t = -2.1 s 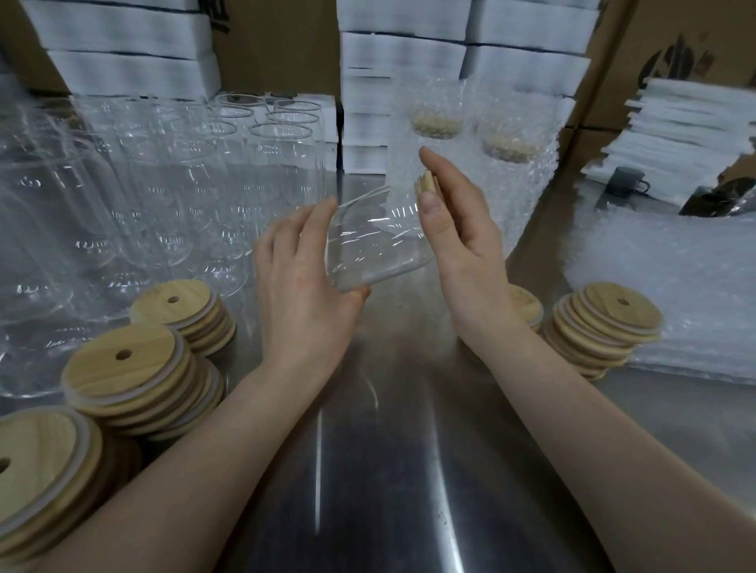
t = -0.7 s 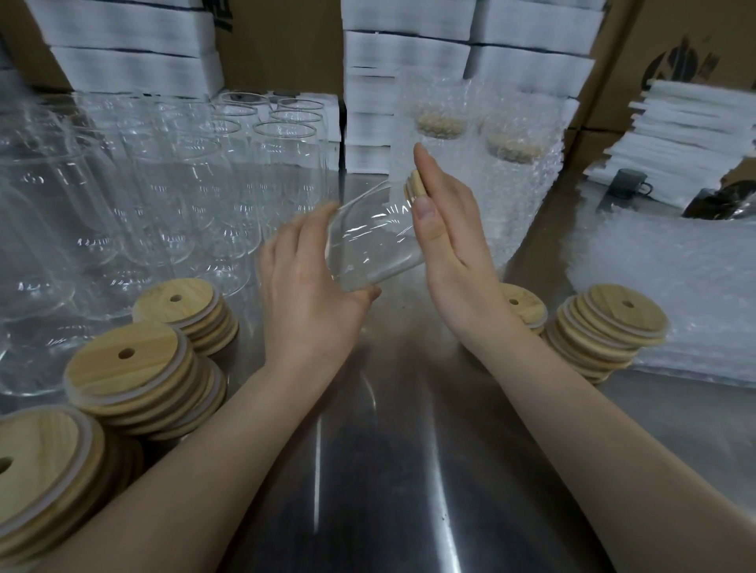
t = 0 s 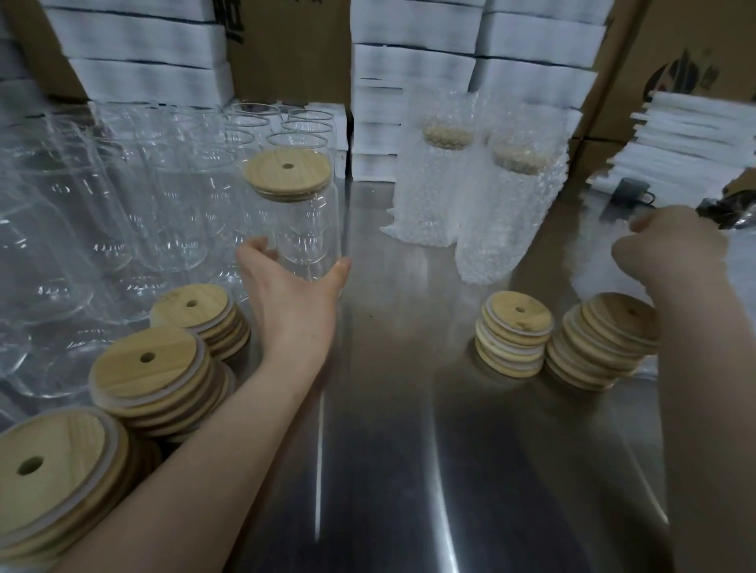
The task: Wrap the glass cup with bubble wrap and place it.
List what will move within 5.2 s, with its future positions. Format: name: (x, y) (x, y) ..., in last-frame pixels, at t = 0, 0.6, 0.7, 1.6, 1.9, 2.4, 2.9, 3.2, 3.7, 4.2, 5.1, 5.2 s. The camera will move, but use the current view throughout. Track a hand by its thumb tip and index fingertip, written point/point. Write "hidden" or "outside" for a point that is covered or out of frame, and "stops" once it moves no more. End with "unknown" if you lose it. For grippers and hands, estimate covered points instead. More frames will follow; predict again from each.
clear glass cup: (298, 236) (304, 238) (304, 238) (302, 239) (302, 239) (302, 239) (302, 239) (302, 239) (302, 239) (302, 239) (431, 208) (439, 221)
round wooden lid: (288, 171) (299, 168) (299, 168) (298, 167) (298, 167) (298, 167) (298, 167) (298, 167) (298, 167) (298, 167) (509, 122) (510, 128)
bubble wrap bag: (644, 274) (712, 273) (707, 267) (444, 288) (415, 289) (390, 291) (394, 294) (410, 287) (421, 276) (403, 308) (415, 295) (418, 300)
left hand: (345, 251)/(269, 236) (343, 268)/(256, 233) (340, 273)/(253, 232) (406, 259)/(390, 226) (360, 257)/(380, 250) (386, 294)/(372, 259) (389, 274)/(378, 278) (372, 300)/(385, 269) (375, 296)/(380, 316) (380, 278)/(381, 304) (358, 243)/(388, 297) (357, 238)/(388, 292)
right hand: (626, 250)/(638, 239) (658, 184)/(637, 161) (637, 171)/(614, 148) (396, 237)/(391, 200) (392, 240)/(398, 225) (371, 267)/(367, 242) (398, 274)/(366, 258) (436, 251)/(406, 235) (456, 218)/(442, 181) (259, 212)/(303, 146) (484, 148)/(496, 139) (492, 158)/(499, 138)

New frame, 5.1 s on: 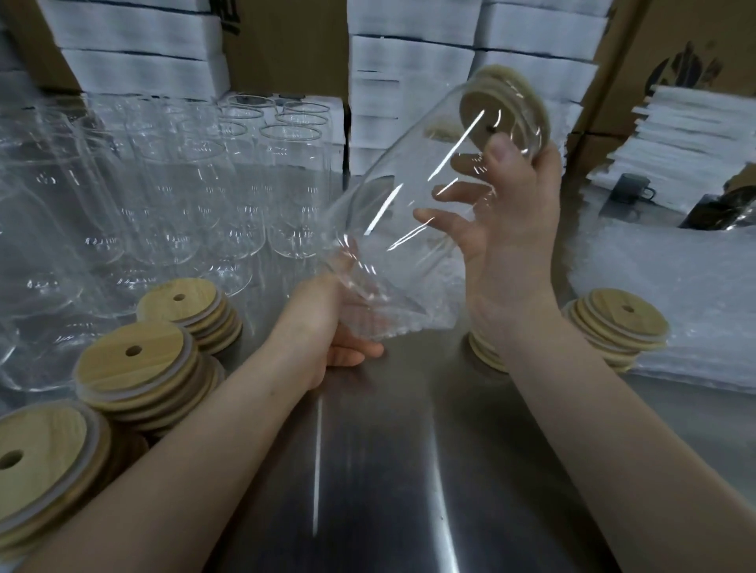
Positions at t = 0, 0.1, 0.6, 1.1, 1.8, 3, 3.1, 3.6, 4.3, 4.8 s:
clear glass cup: (423, 201) (431, 215) (435, 229) (452, 207) (438, 215) (407, 227) (424, 216) (425, 217) (407, 238) (392, 263)
round wooden lid: (503, 112) (504, 119) (481, 139) (525, 134) (479, 146) (437, 149) (464, 137) (462, 146) (418, 167) (404, 189)
bubble wrap bag: (408, 289) (410, 295) (402, 285) (402, 269) (406, 262) (392, 244) (406, 239) (411, 241) (403, 258) (395, 254)
left hand: (351, 237)/(382, 292) (350, 232)/(382, 287) (354, 256)/(359, 280) (384, 283)/(368, 245) (374, 258)/(372, 215) (436, 276)/(349, 168) (442, 303)/(347, 162) (435, 293)/(391, 241) (415, 283)/(385, 228) (412, 299)/(365, 214)
right hand: (476, 139)/(490, 131) (484, 149)/(493, 130) (439, 187)/(493, 137) (479, 161)/(533, 139) (436, 187)/(499, 139) (410, 207)/(448, 146) (437, 186)/(476, 132) (438, 192)/(474, 148) (408, 221)/(426, 168) (518, 157)/(468, 134)

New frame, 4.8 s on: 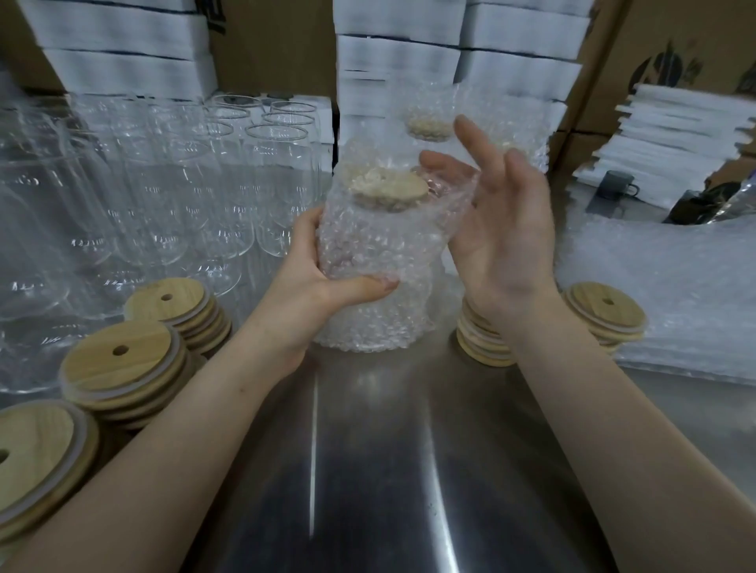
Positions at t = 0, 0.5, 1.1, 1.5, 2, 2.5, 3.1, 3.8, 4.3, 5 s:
clear glass cup: (378, 260) (370, 268) (371, 274) (370, 283) (365, 275) (361, 260) (353, 239) (354, 200) (344, 146) (353, 154)
round wooden lid: (389, 187) (377, 190) (380, 198) (380, 210) (370, 202) (360, 179) (355, 164) (355, 125) (340, 80) (342, 105)
bubble wrap bag: (380, 250) (374, 241) (370, 251) (369, 259) (364, 265) (360, 257) (352, 238) (352, 198) (342, 148) (351, 155)
left hand: (397, 294)/(351, 212) (351, 204)/(337, 179) (321, 181)/(312, 165) (328, 169)/(318, 193) (306, 208)/(297, 181) (309, 199)/(319, 172) (330, 228)/(329, 188) (335, 274)/(358, 258) (367, 301)/(389, 302) (371, 301)/(392, 303)
right hand: (498, 154)/(450, 132) (487, 157)/(395, 178) (435, 172)/(427, 174) (433, 167)/(445, 197) (422, 199)/(441, 214) (426, 187)/(409, 228) (304, 188)/(365, 159) (330, 153)/(360, 135) (327, 104)/(343, 88) (338, 122)/(352, 107)

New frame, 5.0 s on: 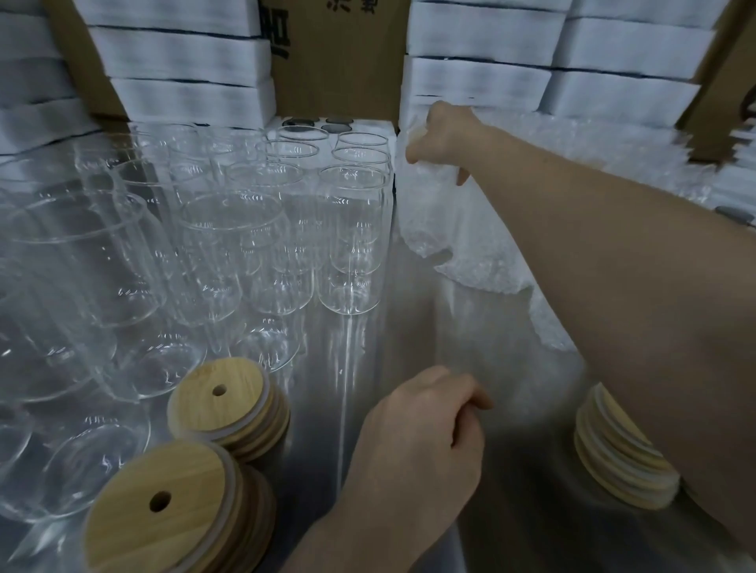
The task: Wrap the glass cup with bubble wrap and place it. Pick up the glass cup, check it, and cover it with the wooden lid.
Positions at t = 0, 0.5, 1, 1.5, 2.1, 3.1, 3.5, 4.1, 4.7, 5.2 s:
round wooden lid: (418, 137) (420, 137) (422, 136) (422, 137) (441, 140) stops
bubble wrap bag: (430, 197) (428, 197) (431, 196) (431, 199) (446, 188) stops
clear glass cup: (351, 241) (351, 241) (351, 241) (351, 241) (351, 241) (351, 241) (351, 241) (425, 253) (445, 305) (477, 313)
bubble-wrapped lidded glass cup: (552, 317) (552, 317) (552, 317) (552, 317) (552, 317) (627, 266) (639, 264) stops
left hand: (469, 402)/(494, 403) (470, 403)/(492, 403) (469, 401)/(491, 401) (466, 398)/(492, 399) (457, 395)/(487, 398) (455, 392)/(487, 400) (464, 396)/(493, 397) (440, 350)/(370, 265) (493, 353)/(400, 286) (442, 324)/(402, 270)
right hand: (412, 156)/(427, 137) (416, 152)/(433, 124) (417, 146)/(434, 129) (422, 139)/(437, 137) (427, 60)/(434, 50) (601, 231)/(659, 183) (450, 167)/(455, 97) (423, 235)/(446, 215) (513, 290)/(474, 269) (528, 301)/(486, 283)

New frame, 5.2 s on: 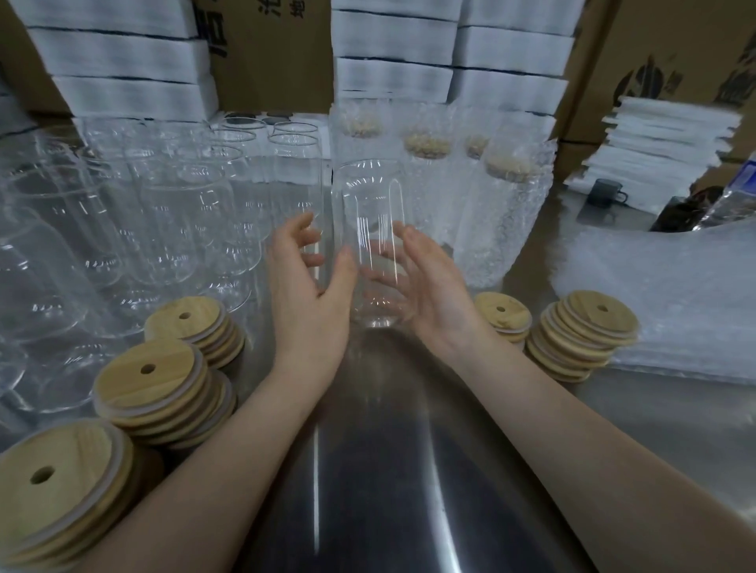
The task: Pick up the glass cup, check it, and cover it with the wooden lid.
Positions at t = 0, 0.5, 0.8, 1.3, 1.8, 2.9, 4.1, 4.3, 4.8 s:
clear glass cup: (372, 242) (365, 233) (350, 247) (370, 241) (374, 224) (361, 245) (374, 254) (385, 264) (376, 261)
left hand: (346, 250)/(316, 214) (382, 264)/(332, 223) (384, 260)/(317, 222) (349, 243)/(350, 235) (376, 260)/(339, 212) (371, 248)/(329, 218) (402, 294)/(349, 222) (408, 298)/(362, 222) (392, 296)/(348, 220)
right hand: (404, 230)/(384, 226) (401, 230)/(402, 198) (389, 246)/(385, 216) (388, 235)/(369, 238) (418, 224)/(405, 205) (362, 260)/(386, 214) (409, 214)/(389, 215) (412, 212)/(407, 228) (373, 265)/(390, 224)

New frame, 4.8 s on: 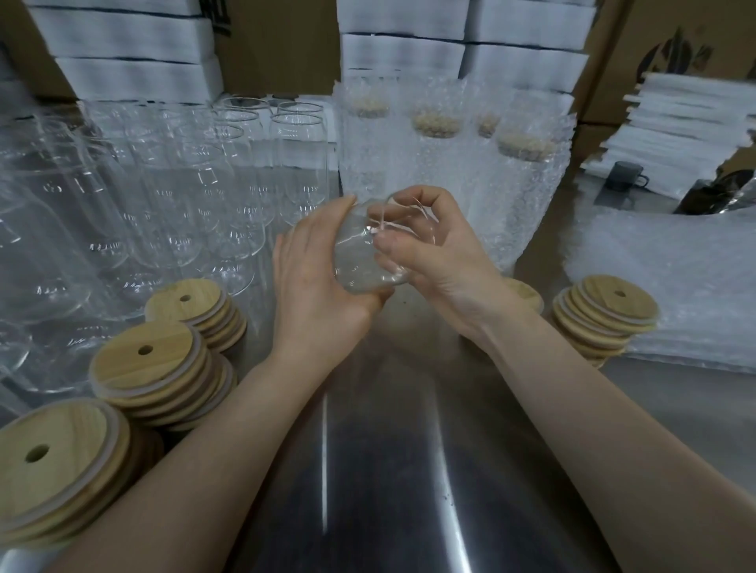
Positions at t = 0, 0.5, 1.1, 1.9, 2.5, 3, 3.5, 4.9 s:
clear glass cup: (380, 242) (363, 231) (396, 249) (349, 228) (372, 251) (369, 257) (353, 255) (344, 221)
left hand: (397, 279)/(351, 200) (393, 267)/(323, 194) (415, 290)/(366, 202) (335, 160)/(374, 204) (344, 192)/(393, 225) (339, 196)/(394, 224) (313, 203)/(388, 230) (363, 199)/(323, 200)
right hand: (377, 245)/(395, 203) (402, 244)/(382, 188) (439, 186)/(420, 210) (364, 270)/(371, 184) (344, 267)/(364, 212) (386, 238)/(365, 199) (358, 288)/(351, 201) (438, 208)/(418, 200)

